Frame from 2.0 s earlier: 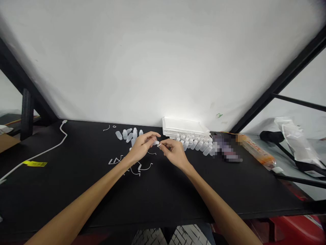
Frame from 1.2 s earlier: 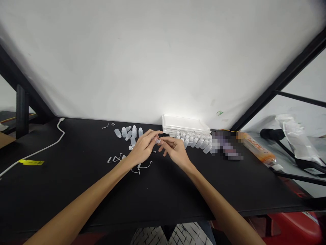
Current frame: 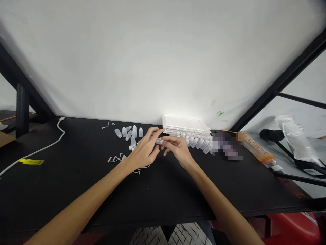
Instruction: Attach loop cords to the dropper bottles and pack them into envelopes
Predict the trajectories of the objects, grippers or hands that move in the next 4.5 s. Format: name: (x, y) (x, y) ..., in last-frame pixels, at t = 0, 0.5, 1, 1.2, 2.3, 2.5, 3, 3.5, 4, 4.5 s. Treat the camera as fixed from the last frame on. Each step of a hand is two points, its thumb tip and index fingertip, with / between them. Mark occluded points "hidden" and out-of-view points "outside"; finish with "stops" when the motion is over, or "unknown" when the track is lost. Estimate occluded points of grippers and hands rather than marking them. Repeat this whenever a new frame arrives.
small translucent dropper bottle: (158, 142) (162, 140) (161, 143) (160, 145) (162, 144) (162, 144) (159, 144) (161, 143) (159, 143) (142, 125)
left hand: (158, 144)/(166, 130) (161, 141)/(166, 136) (162, 138)/(165, 143) (161, 137)/(164, 145) (164, 140)/(163, 145) (164, 138)/(161, 144) (163, 136)/(157, 145) (164, 139)/(159, 145) (164, 143)/(163, 147) (147, 123)/(145, 123)
right hand: (161, 141)/(158, 140) (165, 139)/(163, 138) (164, 144)/(163, 148) (163, 147)/(163, 149) (166, 147)/(161, 145) (162, 150)/(159, 146) (163, 148)/(159, 141) (162, 146)/(159, 140) (164, 144)/(162, 141) (157, 143)/(154, 140)

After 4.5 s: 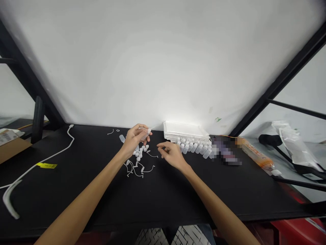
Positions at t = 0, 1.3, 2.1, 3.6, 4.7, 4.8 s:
small translucent dropper bottle: (145, 131) (153, 146) (155, 148) (157, 148) (156, 149) (156, 151)
white loop cord: hidden (156, 134) (159, 136) (159, 137) (159, 139) (161, 142)
white bottle cap: hidden (162, 143) (158, 147) (160, 148) (159, 149) (159, 151)
left hand: (150, 130)/(148, 129) (158, 136)/(154, 141) (159, 140)/(156, 144) (159, 140)/(157, 145) (158, 142)/(157, 146) (158, 144)/(158, 148)
right hand: (159, 148)/(156, 145) (164, 143)/(159, 144) (157, 145)/(159, 150) (159, 143)/(160, 152) (164, 140)/(161, 144) (169, 136)/(166, 134)

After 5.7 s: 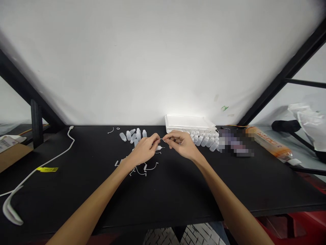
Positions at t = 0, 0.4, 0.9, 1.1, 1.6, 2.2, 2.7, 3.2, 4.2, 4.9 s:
small translucent dropper bottle: (157, 148) (157, 146) (158, 139) (159, 139) (158, 139) (159, 139) (158, 139) stops
white loop cord: (161, 139) (162, 136) stops
white bottle cap: (160, 148) (160, 145) (162, 138) stops
left hand: (158, 141)/(159, 145) (160, 138)/(160, 140) (163, 136)/(161, 142) (162, 136)/(161, 142) (162, 136)/(160, 142) (163, 136)/(160, 142) (162, 136)/(160, 143) (162, 137)/(161, 143) (162, 136)/(163, 140) (162, 137)/(164, 140)
right hand: (166, 140)/(163, 141) (165, 138)/(164, 139) (168, 135)/(166, 135) (167, 135)/(166, 135) (168, 134)/(166, 135) (168, 134)/(166, 135) (167, 134)/(166, 135) (164, 136)/(164, 137) stops

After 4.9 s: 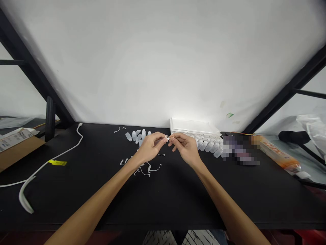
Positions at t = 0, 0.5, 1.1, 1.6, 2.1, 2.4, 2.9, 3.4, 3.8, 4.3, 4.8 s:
small translucent dropper bottle: (163, 140) (191, 127) (208, 153) (204, 149) stops
white loop cord: (167, 137) (201, 122) hidden hidden hidden hidden hidden hidden hidden hidden hidden
white bottle cap: (167, 139) (199, 125) (213, 147) (208, 145) (205, 143) stops
small translucent dropper bottle: hidden hidden hidden hidden hidden (144, 135) (143, 136) (144, 136) (147, 134) (158, 138) (161, 141)
white loop cord: (161, 154) (161, 154) (161, 154) (161, 154) (161, 154) (161, 154) (161, 154) (159, 152) (166, 140) (172, 142) (170, 144)
left hand: (168, 139)/(169, 142) (164, 133)/(167, 135) (163, 136)/(163, 141) (163, 138)/(161, 145) (156, 131)/(156, 136) (143, 126)/(142, 127) (144, 135)/(145, 134) (146, 137)/(147, 136) (149, 135)/(151, 132) (162, 140)/(160, 133) (164, 143)/(166, 140)
right hand: (170, 138)/(169, 139) (205, 124)/(203, 126) (214, 143)/(213, 146) (207, 144)/(207, 146) (209, 142)/(208, 143) (214, 134)/(211, 134) (163, 151)/(161, 152) (157, 151)/(157, 151) (167, 140)/(164, 142) (169, 136)/(168, 135) (167, 139)/(166, 140)

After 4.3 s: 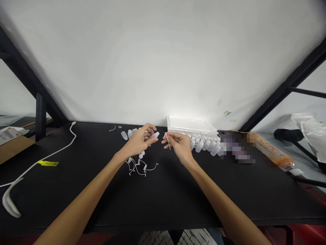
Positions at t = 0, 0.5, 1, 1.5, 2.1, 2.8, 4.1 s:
left hand: (158, 139)/(156, 132) (161, 142)/(162, 139) (159, 135)/(162, 140) (158, 133)/(160, 140) (159, 135)/(159, 139) (159, 131)/(157, 138) (160, 136)/(161, 139)
right hand: (165, 135)/(164, 134) (163, 138)/(162, 139) (164, 138)/(161, 141) (160, 142)/(160, 141) (160, 143)/(160, 141) (160, 146)/(157, 143) (164, 139)/(164, 139)

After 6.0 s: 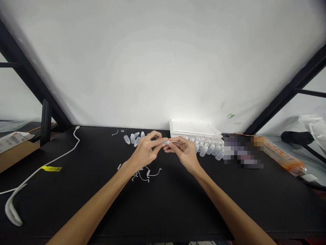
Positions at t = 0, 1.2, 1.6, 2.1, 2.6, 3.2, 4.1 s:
small translucent dropper bottle: (164, 143) (165, 144) (165, 145) (166, 147) (163, 142) (146, 129) (152, 136)
white bottle cap: hidden hidden hidden hidden hidden (146, 158) (159, 159)
left hand: (164, 143)/(171, 141) (167, 146)/(170, 143) (164, 145)/(169, 144) (163, 145)/(168, 146) (160, 144)/(165, 138) (152, 131)/(155, 126) (153, 127)/(153, 133)
right hand: (169, 143)/(168, 142) (170, 146)/(168, 141) (169, 147)/(167, 142) (169, 148)/(170, 145) (169, 139)/(169, 137) (148, 162)/(144, 158) (160, 159)/(159, 159)

